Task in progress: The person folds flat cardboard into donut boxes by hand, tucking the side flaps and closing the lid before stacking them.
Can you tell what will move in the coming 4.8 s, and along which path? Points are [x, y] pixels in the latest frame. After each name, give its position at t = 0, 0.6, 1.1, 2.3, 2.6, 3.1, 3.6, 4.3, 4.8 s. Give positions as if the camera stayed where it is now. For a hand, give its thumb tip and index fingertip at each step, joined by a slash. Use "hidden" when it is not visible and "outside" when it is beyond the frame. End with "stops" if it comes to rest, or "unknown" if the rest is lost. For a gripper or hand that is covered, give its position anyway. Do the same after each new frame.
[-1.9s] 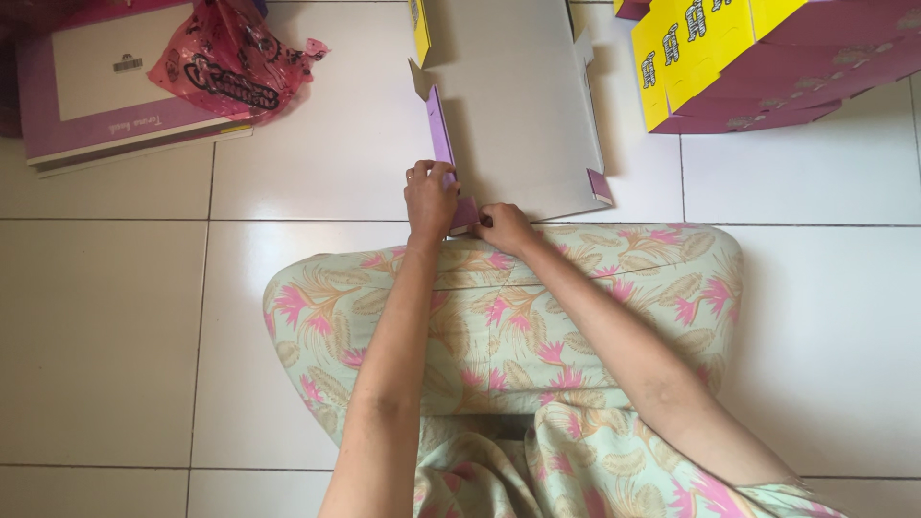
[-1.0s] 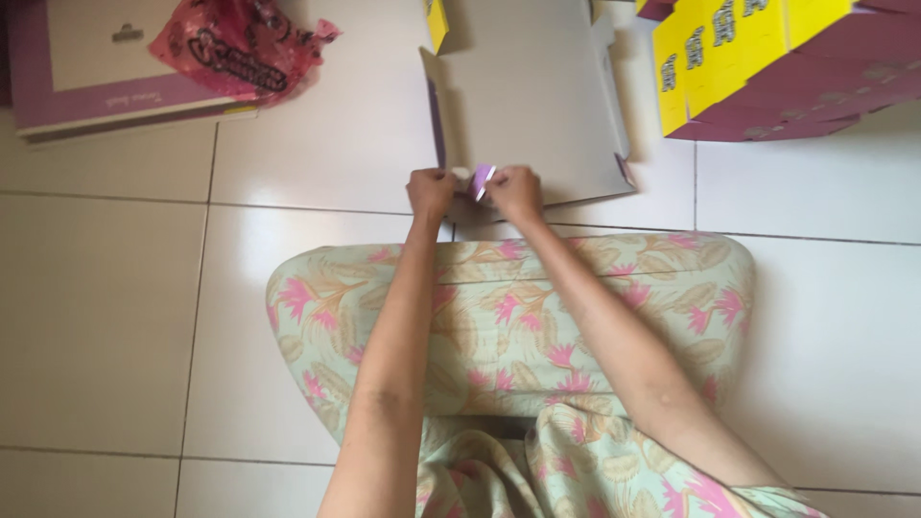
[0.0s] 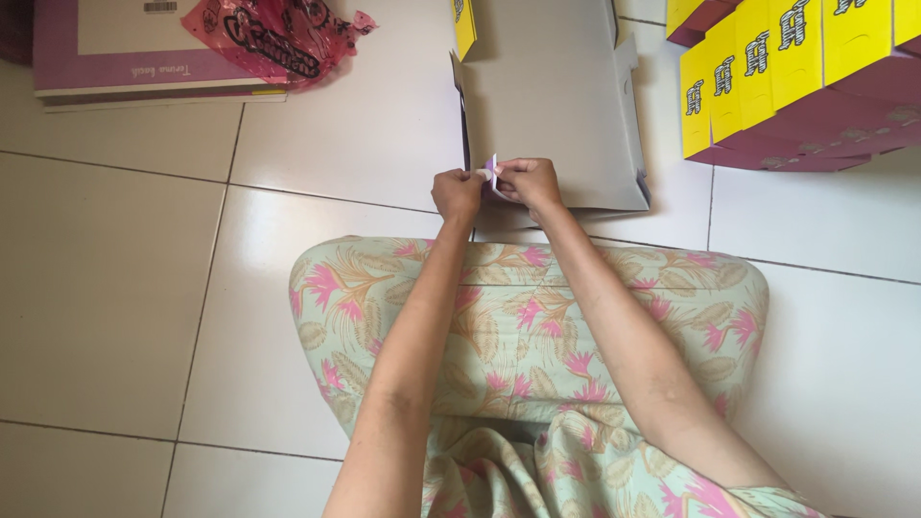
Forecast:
pink and yellow cardboard donut box: [544, 75] [544, 78] [543, 78] [552, 77] [542, 78] [523, 66] [514, 68] [525, 63] [523, 64]
left hand: [481, 173]/[475, 182] [488, 177]/[481, 184] [491, 179]/[483, 186] [494, 190]/[495, 181] [459, 178]/[450, 173] [574, 195]/[558, 194] [548, 175]/[539, 185] stops
right hand: [496, 169]/[494, 170] [502, 172]/[499, 171] [497, 176]/[493, 173] [496, 175]/[496, 177] [490, 184]/[492, 171] [564, 195]/[578, 183] [579, 222]/[588, 194] [573, 176]/[587, 165] [577, 185]/[592, 175]

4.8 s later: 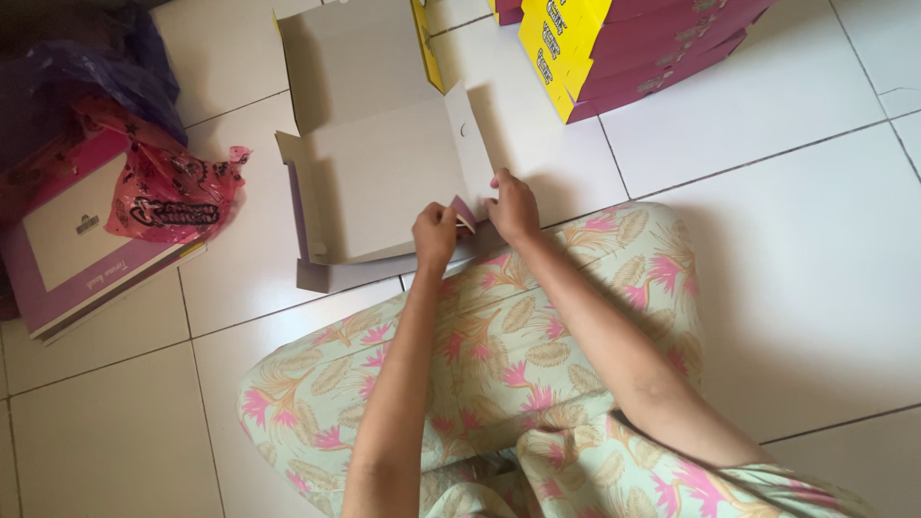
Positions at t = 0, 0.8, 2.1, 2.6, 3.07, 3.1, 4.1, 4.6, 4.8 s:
pink and yellow cardboard donut box: [374, 124] [373, 135] [384, 138] [380, 140] [384, 143] stops
left hand: [449, 209]/[455, 218] [458, 206]/[450, 202] [450, 201]/[448, 204] [452, 209]/[449, 209] [457, 208]/[455, 210] [457, 208]/[455, 210] [464, 211]/[461, 212] [469, 216]/[470, 216] [467, 219]/[469, 219]
right hand: [487, 198]/[495, 184] [474, 226]/[483, 227] [468, 205]/[467, 207] [462, 213]/[463, 219] [463, 213]/[464, 217] [462, 213]/[464, 217] [476, 214]/[479, 222] [480, 217]/[478, 220] [485, 223]/[479, 224]

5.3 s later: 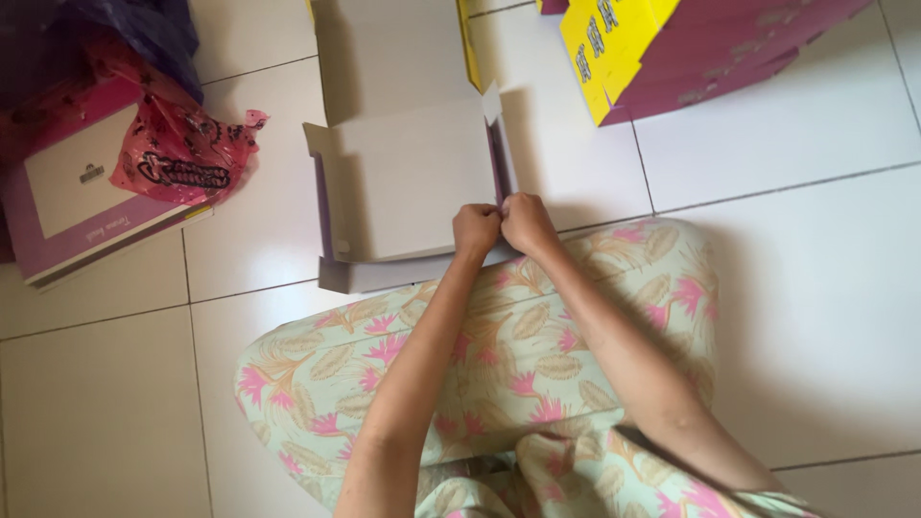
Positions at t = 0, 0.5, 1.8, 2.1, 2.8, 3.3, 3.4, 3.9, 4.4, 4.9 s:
pink and yellow cardboard donut box: [406, 118] [414, 137] [415, 134] [422, 135] [423, 141] [431, 138] [430, 141] [432, 124] [433, 137] [436, 129]
left hand: [495, 212]/[498, 213] [502, 108]/[493, 116] [491, 134]/[486, 114] [499, 140]/[494, 120] [512, 151]/[511, 152] [376, 200]/[376, 200] [364, 208]/[359, 219] [316, 189]/[363, 183] [400, 194]/[361, 184] [384, 189]/[378, 172]
right hand: [507, 214]/[506, 216] [509, 149]/[516, 136] [501, 120]/[505, 137] [505, 123]/[511, 137] [503, 132]/[505, 135] [532, 135]/[526, 117] [529, 129]/[526, 109] [549, 108]/[543, 103] [410, 148]/[407, 131] [377, 129]/[374, 113]

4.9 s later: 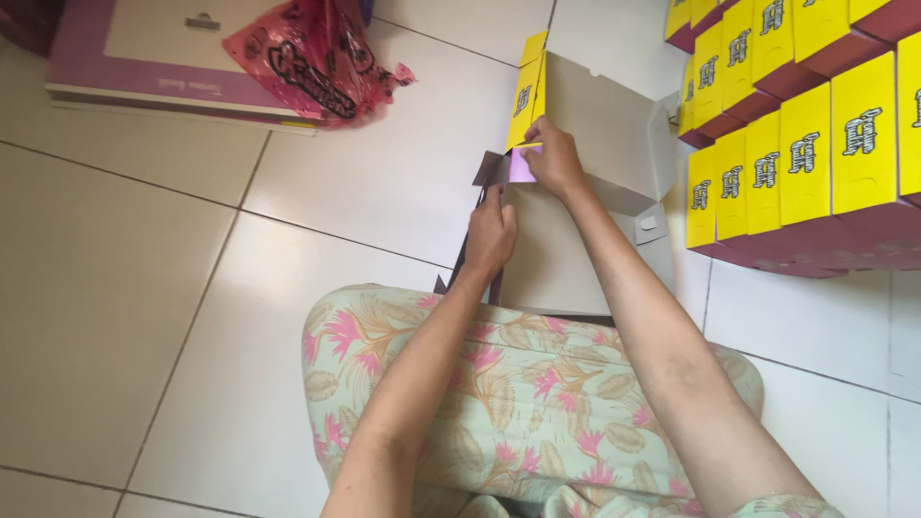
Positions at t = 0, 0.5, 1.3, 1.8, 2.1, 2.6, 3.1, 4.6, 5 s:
pink and yellow cardboard donut box: [587, 187] [583, 187] [582, 186] [592, 192] [591, 194] [581, 206] [593, 206] [659, 241] [710, 286]
left hand: [509, 207]/[503, 187] [498, 181]/[496, 186] [510, 183]/[501, 182] [518, 192]/[515, 184] [527, 196]/[509, 188] [503, 198]/[498, 206] [499, 209]/[500, 195] [614, 209]/[610, 112] [592, 240]/[599, 167]
right hand: [523, 151]/[530, 136] [521, 180]/[521, 180] [518, 187]/[517, 186] [535, 184]/[525, 177] [526, 190]/[519, 191] [511, 211]/[505, 211] [549, 148]/[553, 163] [556, 244]/[562, 226] [687, 211]/[693, 204]

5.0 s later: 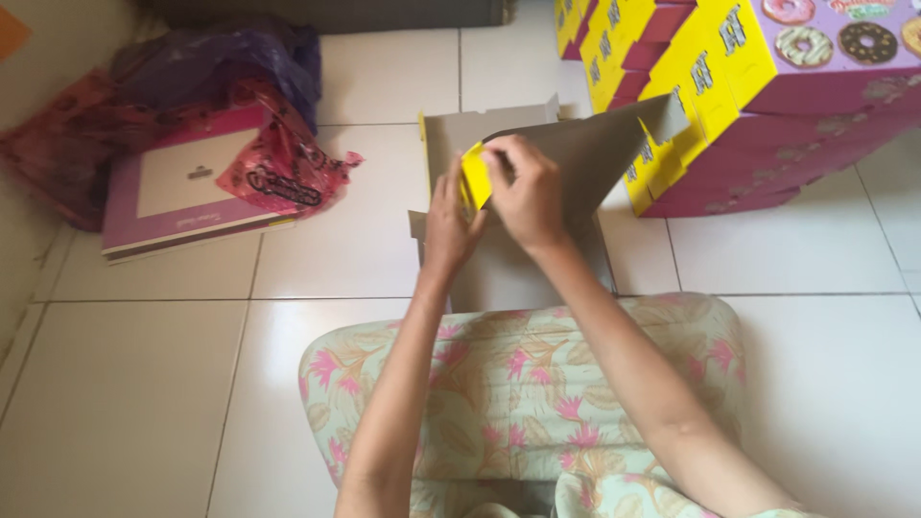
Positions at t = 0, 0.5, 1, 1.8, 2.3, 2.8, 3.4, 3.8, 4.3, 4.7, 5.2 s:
pink and yellow cardboard donut box: [561, 201] [533, 207] [541, 200] [539, 199] [553, 201] [543, 196] [552, 210] [511, 210] [522, 212] [553, 184] [541, 171]
left hand: [484, 206]/[455, 152] [458, 191]/[460, 177] [478, 184]/[477, 176] [485, 190]/[481, 179] [486, 206]/[492, 184] [498, 210]/[491, 193] [479, 209]/[469, 212] [413, 165]/[408, 139] [448, 181]/[410, 169] [611, 162]/[600, 157] [558, 169]/[561, 162]
right hand: [487, 150]/[490, 145] [528, 163]/[534, 159] [510, 194]/[517, 189] [500, 201]/[505, 194] [497, 207]/[501, 189] [516, 202]/[506, 185] [490, 199]/[495, 184] [570, 241]/[591, 232] [599, 174]/[622, 139] [587, 180]/[610, 141] [603, 162]/[608, 152]

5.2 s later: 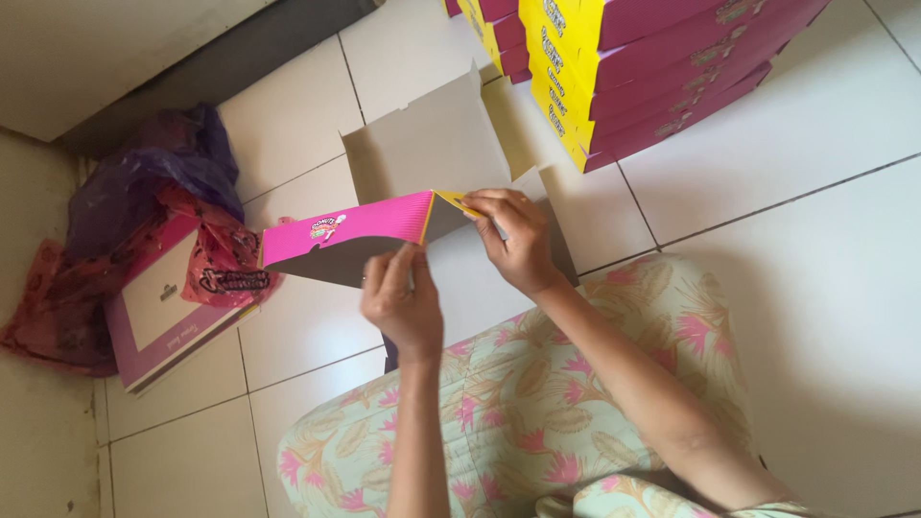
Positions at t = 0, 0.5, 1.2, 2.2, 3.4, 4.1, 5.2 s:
pink and yellow cardboard donut box: [396, 259] [393, 259] [395, 269] [395, 255] [402, 250] [409, 234] [435, 238]
left hand: [418, 244]/[414, 240] [444, 237]/[437, 239] [455, 225]/[450, 218] [441, 214]/[438, 203] [469, 181]/[470, 175] [384, 250]/[362, 241] [343, 279]/[336, 252]
right hand: [472, 210]/[468, 201] [461, 218]/[464, 207] [463, 221]/[452, 205] [452, 224]/[456, 187] [479, 173]/[486, 173] [488, 148]/[459, 96] [516, 176]/[512, 167]

